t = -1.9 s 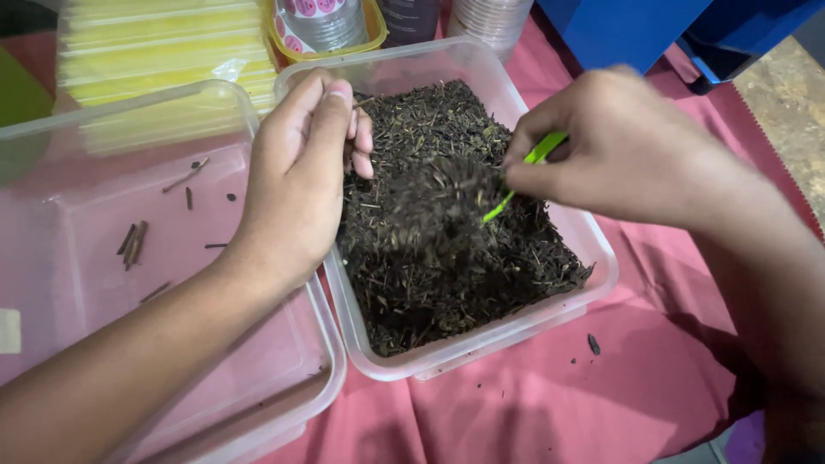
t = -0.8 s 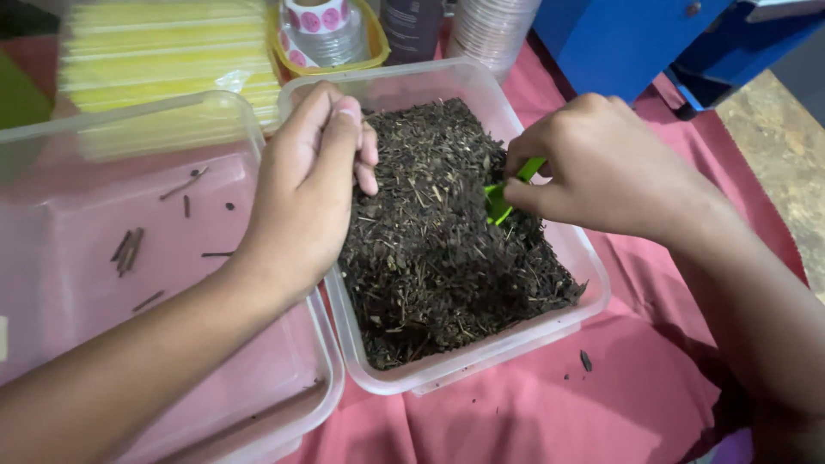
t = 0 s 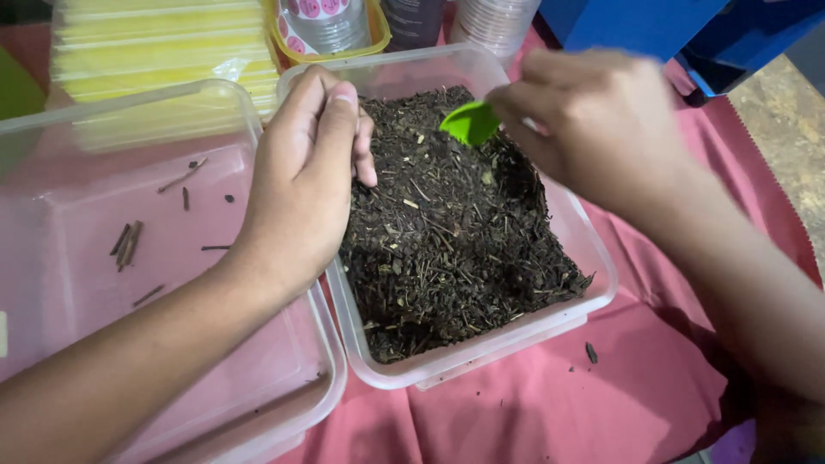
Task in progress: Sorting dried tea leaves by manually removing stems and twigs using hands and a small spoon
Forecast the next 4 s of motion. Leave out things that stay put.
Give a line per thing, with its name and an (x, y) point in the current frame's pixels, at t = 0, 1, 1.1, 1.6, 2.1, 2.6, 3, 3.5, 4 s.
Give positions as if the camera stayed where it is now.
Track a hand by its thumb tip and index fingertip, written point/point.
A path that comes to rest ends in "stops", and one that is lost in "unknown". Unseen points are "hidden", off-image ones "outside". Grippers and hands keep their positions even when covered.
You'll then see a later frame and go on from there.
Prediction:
green plastic spoon: (477, 121) (469, 99) (456, 110) (455, 68) (418, 111) (463, 86) (456, 107) (508, 130) (501, 151)
thin brown tea stem: hidden hidden hidden hidden hidden hidden (428, 128) (449, 149) (448, 147)
left hand: (347, 92)/(357, 126) (352, 98)/(355, 130) (354, 100)/(357, 129) (356, 93)/(363, 131) (360, 95)/(363, 130) (370, 106)/(373, 134) (416, 131)/(403, 142) (431, 155)/(424, 149) (431, 153)/(423, 151)
right hand: (492, 108)/(508, 113) (512, 112)/(500, 107) (482, 124)/(472, 110) (464, 68)/(483, 68) (450, 128)/(427, 108) (504, 91)/(505, 91) (484, 109)/(469, 96) (552, 146)/(530, 118) (545, 168)/(517, 145)

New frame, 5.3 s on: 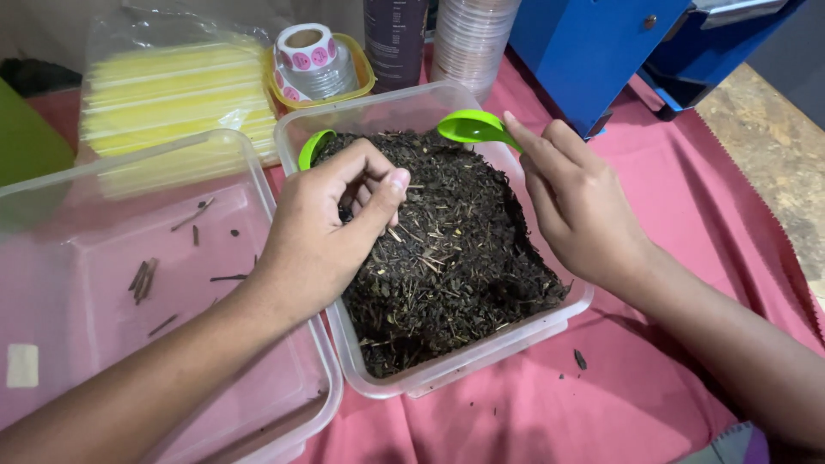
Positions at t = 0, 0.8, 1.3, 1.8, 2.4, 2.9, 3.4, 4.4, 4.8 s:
green plastic spoon: (482, 128) (452, 167) (469, 162) (454, 166) (444, 205) (479, 147) (459, 171) (456, 165) (456, 165)
thin brown tea stem: (415, 187) (413, 186) (412, 183) (408, 179) (406, 175) (405, 172) (425, 196) (442, 222) (446, 219)
left hand: (403, 178)/(392, 204) (402, 175)/(388, 202) (400, 174)/(389, 200) (397, 171)/(389, 194) (392, 167)/(385, 187) (394, 173)/(386, 179) (415, 204)/(410, 202) (437, 230)/(426, 233) (439, 231)/(433, 228)
right hand: (531, 166)/(508, 116) (506, 191)/(471, 156) (513, 187)/(485, 157) (507, 192)/(471, 159) (501, 210)/(473, 188) (525, 171)/(504, 137) (511, 179)/(502, 175) (444, 225)/(453, 215) (452, 216)/(460, 215)

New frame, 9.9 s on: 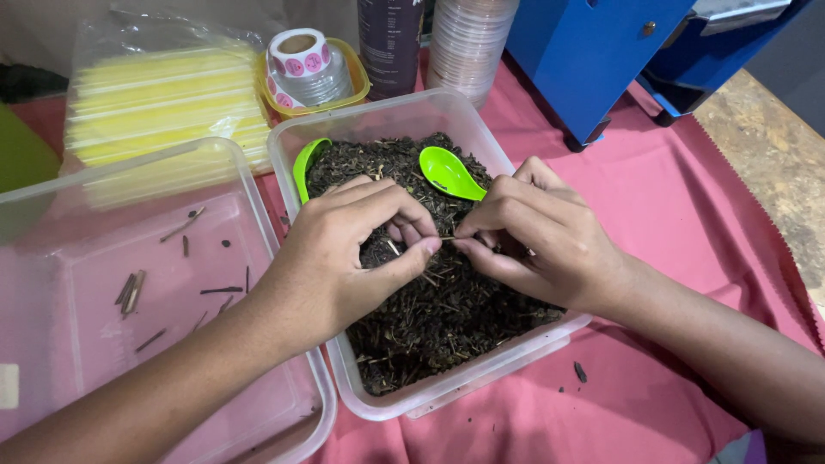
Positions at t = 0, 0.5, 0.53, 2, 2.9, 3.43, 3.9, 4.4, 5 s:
thin brown tea stem: (447, 238) (447, 237) (447, 237) (446, 241) (424, 265) hidden hidden hidden hidden
left hand: (435, 247)/(429, 242) (438, 247)/(430, 241) (437, 247)/(430, 239) (437, 249)/(424, 250) (417, 276)/(389, 262) (189, 337)/(155, 339) (151, 326)/(134, 319) (252, 248)/(237, 223) (417, 264)/(404, 256)
right hand: (453, 241)/(461, 234) (455, 239)/(457, 232) (456, 239)/(457, 233) (451, 242)/(459, 235) (426, 270)/(427, 255) (210, 321)/(221, 306) (189, 286)/(191, 283) (359, 243)/(370, 242) (424, 289)/(436, 279)

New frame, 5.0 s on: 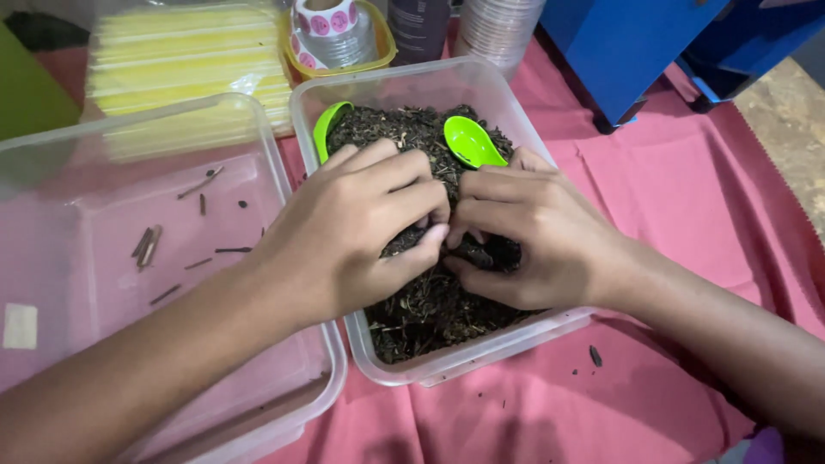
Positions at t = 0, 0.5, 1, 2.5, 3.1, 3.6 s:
light brown tea stem: hidden hidden hidden (487, 183) (483, 175) (447, 131)
left hand: (442, 228)/(428, 221) (451, 231)/(444, 211) (451, 227)/(456, 207) (468, 183)/(458, 182) (468, 178)/(454, 181) (426, 136)/(422, 145)
right hand: (445, 257)/(458, 247) (444, 254)/(452, 250) (461, 234)/(472, 229) (493, 192)/(492, 183) (511, 191)/(538, 154) (527, 187)/(552, 170)

